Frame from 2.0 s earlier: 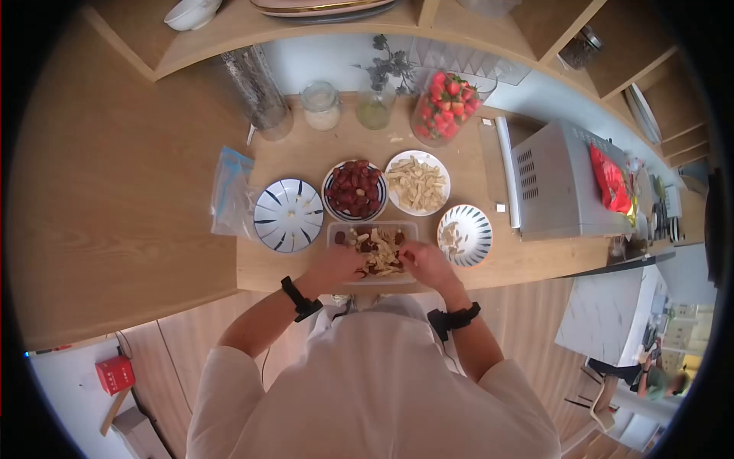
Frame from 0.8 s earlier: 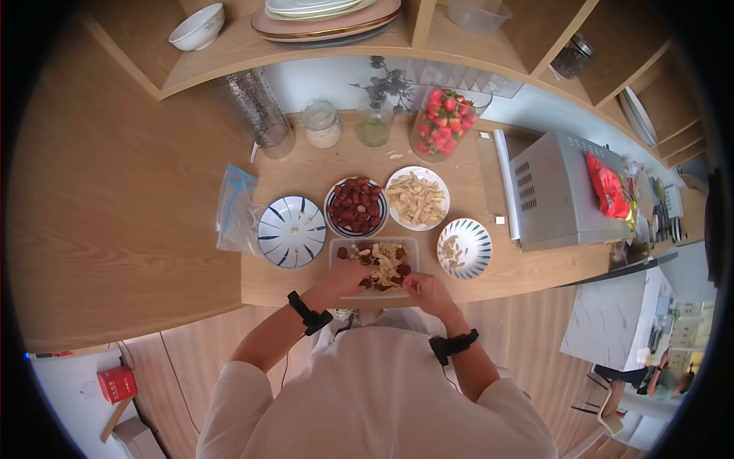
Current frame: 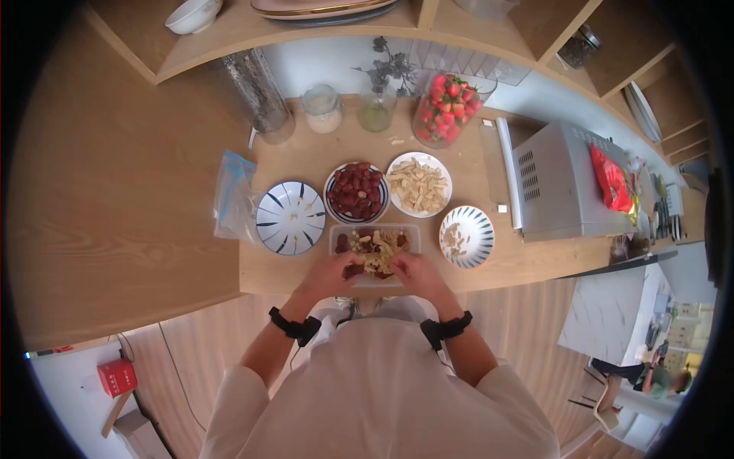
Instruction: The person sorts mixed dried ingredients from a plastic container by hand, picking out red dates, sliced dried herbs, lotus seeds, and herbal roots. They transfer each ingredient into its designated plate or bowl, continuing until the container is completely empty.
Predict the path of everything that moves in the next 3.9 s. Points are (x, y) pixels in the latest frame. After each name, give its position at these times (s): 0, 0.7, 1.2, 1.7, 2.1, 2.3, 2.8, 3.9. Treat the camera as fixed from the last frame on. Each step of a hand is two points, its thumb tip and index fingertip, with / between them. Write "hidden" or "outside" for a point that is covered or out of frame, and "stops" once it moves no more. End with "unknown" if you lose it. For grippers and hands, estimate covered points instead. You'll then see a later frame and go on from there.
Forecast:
dried red date: (354, 270) (349, 264) (355, 213) hidden hidden hidden hidden hidden
dried red date: hidden hidden hidden hidden hidden hidden (370, 234) (357, 183)
left hand: (359, 278)/(356, 264) (355, 271)/(353, 257) (357, 220)/(357, 208) (356, 219)/(355, 208) (337, 268)/(336, 261) (348, 259)/(349, 250) (362, 252)/(367, 242) (359, 191)/(354, 182)
right hand: (394, 267)/(397, 264) (394, 267)/(395, 264) (394, 270)/(396, 267) (405, 270)/(406, 267) (407, 272)/(410, 270) (395, 263)/(397, 259) (397, 262)/(401, 260) (413, 267)/(415, 265)

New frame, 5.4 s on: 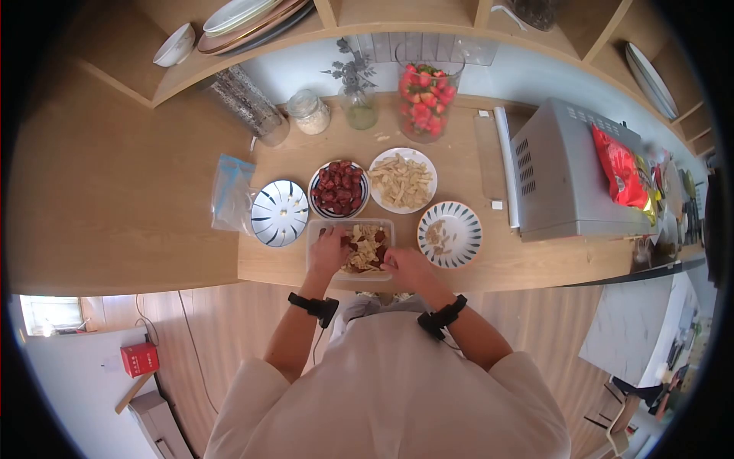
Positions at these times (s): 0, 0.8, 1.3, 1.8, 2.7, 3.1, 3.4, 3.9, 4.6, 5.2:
dried red date: hidden (354, 255) (301, 209) (310, 185) hidden hidden hidden hidden hidden hidden
left hand: (346, 245)/(343, 234) (354, 264)/(349, 252) (308, 210)/(299, 203) (315, 189)/(308, 185) (307, 239)/(305, 234) (329, 251)/(329, 245) (334, 256)/(333, 250) (338, 253)/(342, 239) stops
right hand: (383, 267)/(390, 263) (381, 268)/(389, 264) (381, 266)/(385, 261) (374, 283)/(380, 278) (363, 261)/(365, 256) (352, 254)/(354, 248) (369, 260)/(371, 252) (372, 258)/(374, 236) (380, 243)/(388, 216) (380, 244)/(386, 216)

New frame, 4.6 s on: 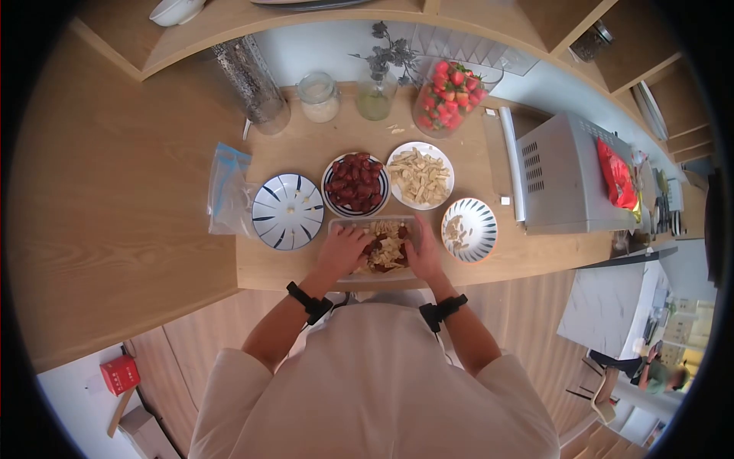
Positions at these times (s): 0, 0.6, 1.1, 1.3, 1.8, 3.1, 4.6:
dried red date: hidden hidden (364, 237) (361, 227) (343, 202) hidden hidden
left hand: (365, 257)/(370, 241) (365, 254)/(369, 242) (367, 245)/(363, 231) (362, 236)/(356, 222) (348, 209)/(341, 197) (359, 214)/(353, 214) (362, 220)/(346, 217)
right hand: (408, 241)/(417, 214) (408, 242)/(416, 214) (409, 242)/(417, 214) (409, 242)/(417, 214) (409, 243)/(417, 214) (408, 242)/(417, 214) (385, 253)/(385, 243)

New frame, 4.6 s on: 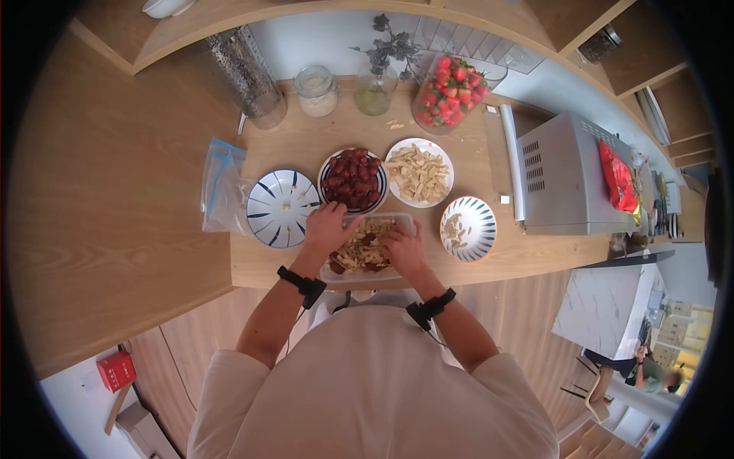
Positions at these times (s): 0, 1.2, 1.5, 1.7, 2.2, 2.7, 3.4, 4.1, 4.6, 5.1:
pale dried herb slice: hidden hidden hidden (398, 226) (432, 175) hidden hidden hidden hidden hidden
pale dried herb slice: hidden hidden hidden hidden hidden hidden hidden hidden (427, 197) (440, 172)
right hand: (383, 251)/(383, 241) (391, 240)/(389, 236) (390, 243)/(385, 237) (398, 232)/(395, 226) (435, 188)/(431, 173) (427, 212)/(427, 200) (394, 247)/(394, 238) (390, 242)/(391, 241) (426, 200)/(428, 194) (438, 175)/(442, 170)

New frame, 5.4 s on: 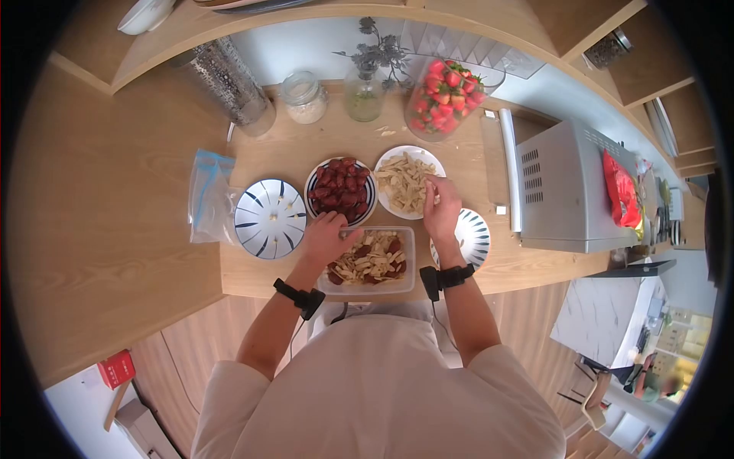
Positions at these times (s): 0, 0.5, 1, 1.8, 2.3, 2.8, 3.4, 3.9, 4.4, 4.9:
small dried herbal root piece: hidden hidden (415, 184) (462, 239) hidden hidden hidden hidden hidden hidden
right hand: (428, 183)/(428, 176) (426, 183)/(425, 180) (419, 188)/(417, 187) (463, 245)/(464, 239) (452, 249)/(452, 240) (386, 261)/(382, 256) (384, 260)/(385, 259) (383, 258)/(382, 257) (415, 203)/(417, 199) (421, 199)/(422, 195)

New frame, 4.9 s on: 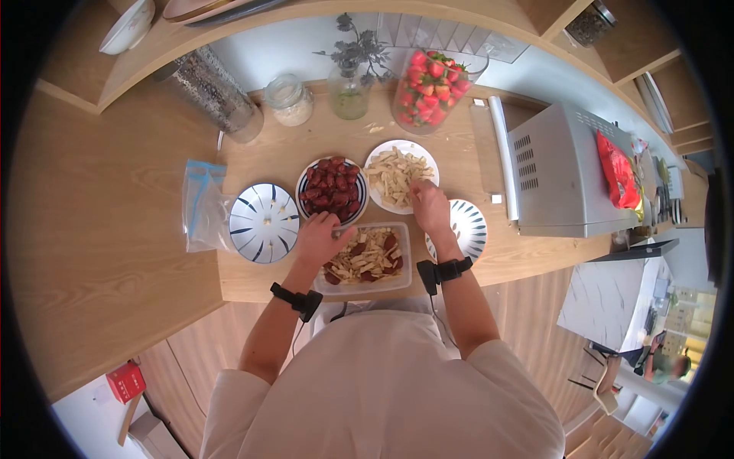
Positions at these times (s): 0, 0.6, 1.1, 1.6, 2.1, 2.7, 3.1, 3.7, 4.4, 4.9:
pale dried herb slice: hidden hidden hidden hidden hidden hidden (366, 272) (417, 182) hidden hidden
left hand: (352, 230)/(336, 227) (350, 229)/(335, 226) (352, 229)/(334, 226) (352, 230)/(335, 227) (332, 239)/(332, 228) (328, 240)/(333, 226) unknown
right hand: (412, 193)/(414, 189) (374, 258)/(375, 245) (372, 265)/(371, 255) (376, 260)/(375, 257) (373, 264)/(375, 260) (370, 265)/(372, 262) (371, 274)/(373, 269) (420, 188)/(420, 185) (373, 270)/(371, 263) (362, 268)/(355, 259)

